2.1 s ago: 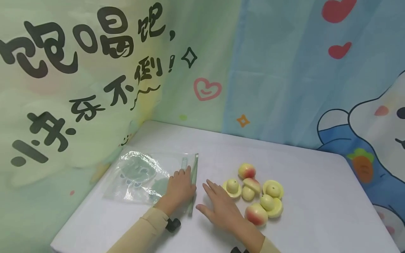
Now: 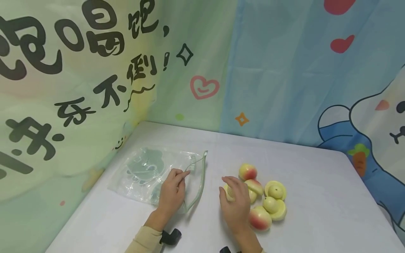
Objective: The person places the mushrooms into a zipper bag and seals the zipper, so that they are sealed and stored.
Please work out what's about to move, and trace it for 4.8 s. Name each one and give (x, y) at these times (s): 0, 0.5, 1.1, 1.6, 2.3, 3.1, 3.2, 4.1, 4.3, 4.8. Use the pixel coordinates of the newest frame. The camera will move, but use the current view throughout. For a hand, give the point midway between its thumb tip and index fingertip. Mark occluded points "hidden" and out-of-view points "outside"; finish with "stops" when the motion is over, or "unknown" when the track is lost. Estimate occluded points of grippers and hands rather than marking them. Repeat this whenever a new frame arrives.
yellow toy mushroom with red-tinged cap: (228, 190) (230, 190) (224, 191) (207, 190) (196, 194) (194, 185) stops
right hand: (226, 181) (231, 183) (226, 186) (209, 186) (205, 189) (222, 180) (226, 179) (284, 174) (285, 177) (280, 183)

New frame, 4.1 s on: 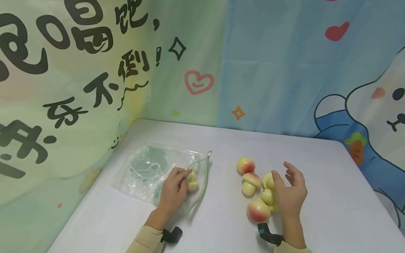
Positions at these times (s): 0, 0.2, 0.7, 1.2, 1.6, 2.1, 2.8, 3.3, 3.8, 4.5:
yellow toy mushroom with red-tinged cap: (269, 182) (269, 182) (274, 182) (280, 174) (258, 170) (219, 179) (204, 182) (198, 184) (195, 183) (196, 186)
right hand: (281, 166) (282, 169) (278, 176) (283, 168) (261, 165) (222, 176) (209, 178) (203, 178) (197, 178) (211, 178)

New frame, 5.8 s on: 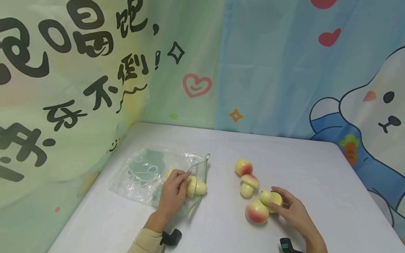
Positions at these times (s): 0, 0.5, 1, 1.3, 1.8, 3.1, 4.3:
yellow toy mushroom with red-tinged cap: (271, 200) (273, 196) (280, 185) (269, 180) (231, 179) (197, 185) (192, 186)
right hand: (273, 192) (276, 189) (284, 180) (273, 176) (235, 176) (204, 182) (193, 185)

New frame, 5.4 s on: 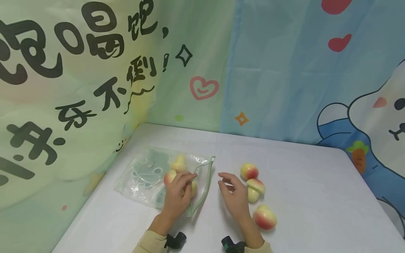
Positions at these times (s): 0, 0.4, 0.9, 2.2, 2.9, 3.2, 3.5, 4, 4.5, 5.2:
yellow toy mushroom with red-tinged cap: (255, 190) (255, 190) (255, 190) (258, 183) (226, 184) (224, 185) (226, 184) (212, 186) (202, 187) (198, 186)
right hand: (224, 177) (253, 175) (264, 179) (262, 177) (230, 181) (228, 182) (229, 181) (216, 183) (204, 183) (199, 182)

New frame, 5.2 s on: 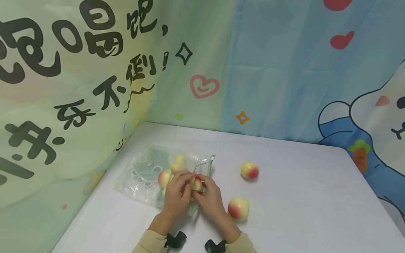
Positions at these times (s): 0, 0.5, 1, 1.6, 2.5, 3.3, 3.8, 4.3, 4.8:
yellow toy mushroom with red-tinged cap: (239, 209) (239, 209) (239, 209) (239, 209) (239, 210) (233, 197) (215, 187) (204, 188) (199, 190)
right hand: (199, 181) (201, 182) (215, 183) (245, 192) (239, 206) (235, 194) (219, 184) (209, 186) (202, 189)

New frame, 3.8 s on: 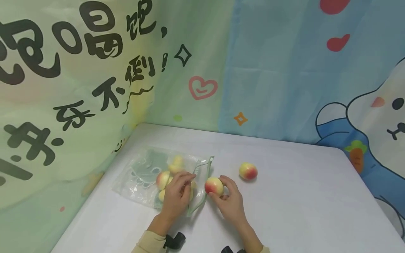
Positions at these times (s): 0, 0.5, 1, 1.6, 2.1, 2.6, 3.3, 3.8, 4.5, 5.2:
yellow toy mushroom with red-tinged cap: (214, 187) (203, 189) (198, 191) stops
yellow toy mushroom with red-tinged cap: (248, 171) (248, 171) (248, 171) (248, 171) (248, 171) (248, 171) (245, 168) (243, 171) (222, 185) (211, 187)
right hand: (218, 184) (208, 187) (201, 189) (198, 190) (216, 178) (249, 165) (247, 164) (246, 167) (226, 180) (213, 185)

